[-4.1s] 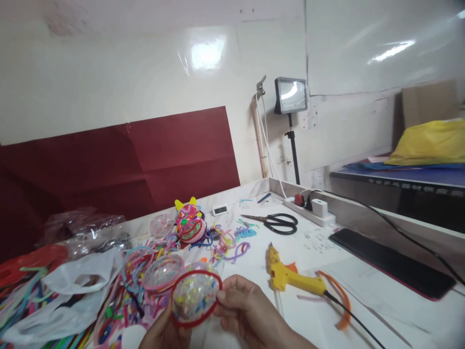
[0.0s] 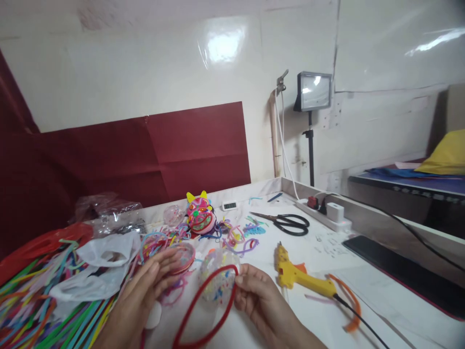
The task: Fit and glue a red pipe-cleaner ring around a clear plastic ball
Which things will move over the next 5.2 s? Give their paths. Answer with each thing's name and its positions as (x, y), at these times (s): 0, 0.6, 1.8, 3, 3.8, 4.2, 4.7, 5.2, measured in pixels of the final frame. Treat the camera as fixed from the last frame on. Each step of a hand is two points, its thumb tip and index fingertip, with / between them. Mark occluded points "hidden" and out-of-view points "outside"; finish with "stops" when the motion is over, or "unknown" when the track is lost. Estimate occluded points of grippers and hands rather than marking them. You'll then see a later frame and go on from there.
red pipe-cleaner ring: (206, 307) (201, 313) (207, 305) (208, 310) (211, 303) (212, 299) (211, 300) (216, 297)
left hand: (157, 258)/(174, 251) (226, 272)/(229, 287) (214, 273)/(225, 286) (221, 277)/(229, 283) (226, 280)/(226, 283) (223, 275)/(226, 282) (218, 274)/(225, 281) (213, 273)/(225, 278)
right hand: (234, 277)/(238, 280) (234, 288)/(236, 286) (236, 288)/(239, 284) (238, 282)/(240, 281) (236, 281)/(239, 282) (237, 279)/(241, 282) stops

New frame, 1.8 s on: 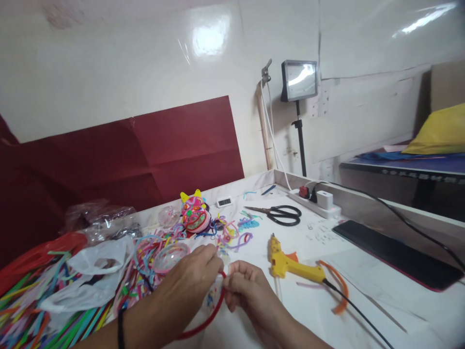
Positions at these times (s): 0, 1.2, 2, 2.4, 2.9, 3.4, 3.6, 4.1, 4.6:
red pipe-cleaner ring: (198, 304) (198, 309) (200, 302) (202, 298) (202, 299) (207, 295) (206, 295) (202, 294) (200, 304)
left hand: (205, 272)/(217, 284) (211, 275)/(220, 281) (213, 279)/(217, 280) (211, 273)/(216, 280) (208, 273)/(216, 278) (204, 272)/(216, 276) (202, 277)/(218, 273) (198, 272)/(209, 274) (219, 266)/(224, 272)
right hand: (226, 285)/(229, 280) (228, 278)/(231, 277) stops

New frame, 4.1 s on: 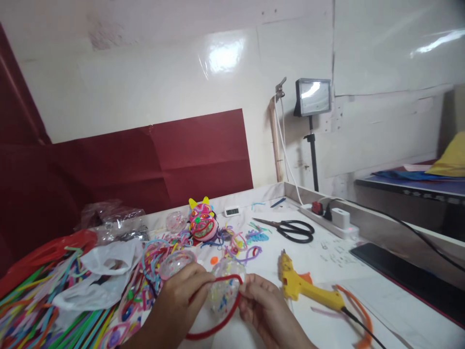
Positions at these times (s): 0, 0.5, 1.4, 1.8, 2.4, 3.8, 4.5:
red pipe-cleaner ring: (211, 306) (209, 317) (208, 314) (210, 317) (211, 315) (224, 289) (226, 284)
clear plastic ball with colourful bits inside: (226, 287) (225, 291) (225, 290) (226, 291) (228, 289) (230, 277) (232, 273)
left hand: (208, 281)/(219, 285) (231, 278)/(235, 285) (225, 285)/(228, 294) (225, 287)/(225, 298) (216, 286)/(222, 290) (197, 303)/(206, 292) (201, 307)/(205, 300)
right hand: (238, 286)/(243, 291) (237, 288)/(242, 293) (238, 293)/(240, 293) (239, 294)/(241, 293) (239, 289)/(243, 292) (247, 272)/(254, 276) (251, 270)/(256, 272)

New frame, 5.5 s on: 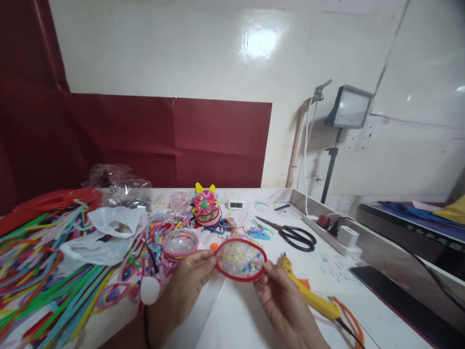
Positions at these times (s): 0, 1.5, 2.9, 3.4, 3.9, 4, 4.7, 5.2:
red pipe-cleaner ring: (240, 260) (232, 263) (230, 280) (225, 278) (220, 276) (222, 274) (227, 270) (227, 273)
clear plastic ball with colourful bits inside: (240, 258) (233, 259) (229, 269) (227, 267) (222, 264) (223, 265) (228, 264) (227, 265)
left hand: (221, 258)/(220, 254) (216, 260)/(209, 259) (211, 267)/(208, 265) (205, 269)/(205, 258) (201, 264)/(202, 250) (202, 264)/(202, 249) (205, 263)/(201, 251) (207, 262)/(203, 249)
right hand: (266, 263)/(269, 264) (254, 267)/(257, 267) (251, 282)/(249, 263) (255, 283)/(253, 257) (254, 281)/(255, 257) (254, 278)/(257, 257) (251, 277)/(254, 264) (247, 277)/(249, 265)

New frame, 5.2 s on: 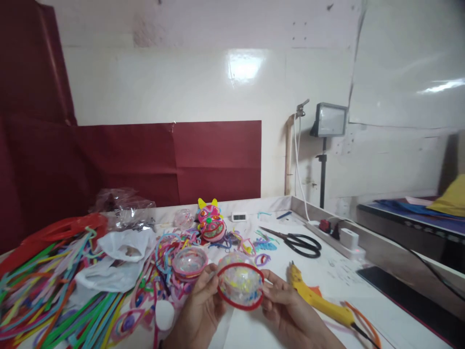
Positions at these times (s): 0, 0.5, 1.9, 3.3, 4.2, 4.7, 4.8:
left hand: (220, 277)/(214, 265) (223, 280)/(219, 269) (229, 283)/(224, 273) (230, 292)/(223, 271) (230, 290)/(218, 269) stops
right hand: (260, 288)/(261, 276) (263, 290)/(262, 279) (267, 286)/(268, 277) (271, 282)/(273, 269) (269, 278)/(266, 270) stops

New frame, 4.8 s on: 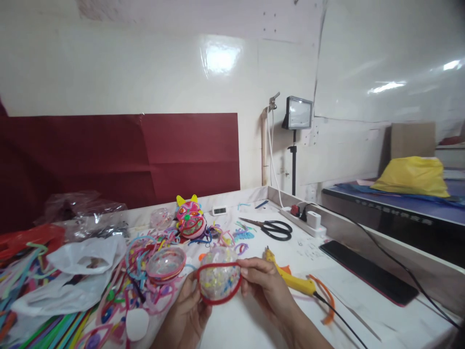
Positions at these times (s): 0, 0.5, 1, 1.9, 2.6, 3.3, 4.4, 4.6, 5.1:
red pipe-cleaner ring: (219, 283) (221, 277) (220, 279) (220, 275) (222, 281) (221, 301) (218, 307) (218, 309) (217, 313)
clear plastic ball with colourful bits inside: (219, 274) (221, 272) (220, 272) (220, 273) (222, 278) (227, 282) (229, 278) (229, 279) (227, 283)
left hand: (206, 288)/(197, 268) (207, 285)/(201, 271) (206, 286)/(199, 273) (203, 284)/(196, 278) (206, 289)/(201, 280) (223, 269)/(229, 262) (224, 272)/(227, 285) (222, 273)/(228, 288) (218, 271)/(221, 284)

